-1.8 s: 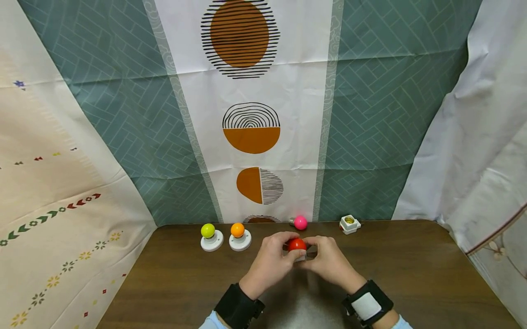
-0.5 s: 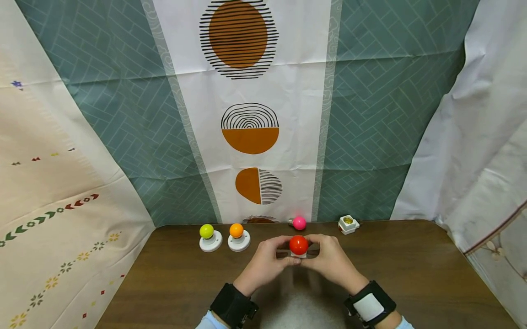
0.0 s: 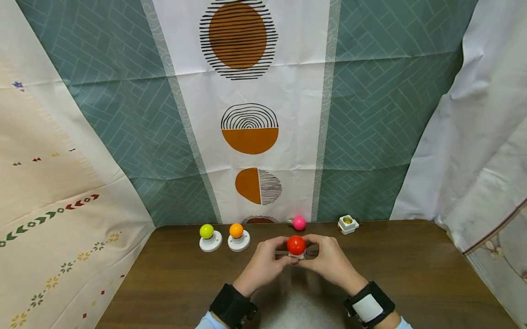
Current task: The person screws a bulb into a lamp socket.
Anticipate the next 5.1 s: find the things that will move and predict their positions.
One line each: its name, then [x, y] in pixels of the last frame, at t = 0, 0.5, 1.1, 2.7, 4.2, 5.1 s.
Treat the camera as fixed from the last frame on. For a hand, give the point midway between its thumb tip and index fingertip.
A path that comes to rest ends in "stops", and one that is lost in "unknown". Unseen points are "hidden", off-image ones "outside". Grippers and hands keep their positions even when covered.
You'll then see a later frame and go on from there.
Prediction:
red light bulb: [296, 245] [276, 244] [230, 256] [195, 264] stops
white square plug-in socket: [296, 256] [279, 258] [235, 267] [201, 274] stops
left hand: [295, 252] [275, 250] [230, 261] [193, 271] [258, 246] [277, 254]
right hand: [293, 253] [297, 253] [302, 251] [308, 255] [310, 248] [342, 223]

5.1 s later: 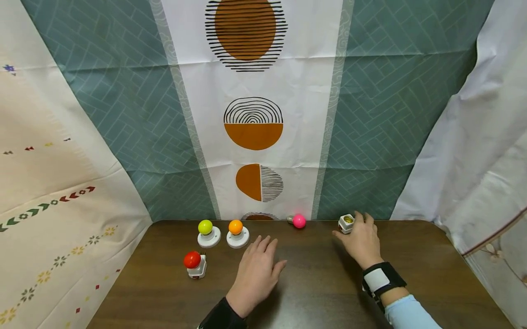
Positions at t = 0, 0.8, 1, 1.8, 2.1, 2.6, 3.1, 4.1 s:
white square plug-in socket: [348, 223] [347, 221] [347, 221] [345, 226] [337, 232] [321, 243] [317, 252] [321, 257]
left hand: [279, 253] [284, 257] [284, 258] [283, 260] [282, 259] [275, 258] [279, 240] [303, 226]
right hand: [344, 223] [347, 227] [346, 227] [343, 228] [335, 236] [319, 248] [314, 258] [318, 262]

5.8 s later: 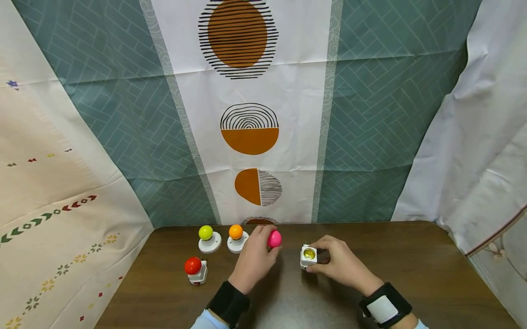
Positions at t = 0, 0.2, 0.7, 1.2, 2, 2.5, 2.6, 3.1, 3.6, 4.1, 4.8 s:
pink light bulb: [275, 239] [277, 239] [290, 239] [297, 246] stops
left hand: [276, 240] [280, 240] [293, 241] [300, 248] [299, 247] [299, 246] [298, 244] [298, 247] [296, 245] [298, 247] [294, 245]
right hand: [305, 261] [304, 260] [299, 258] [297, 259] stops

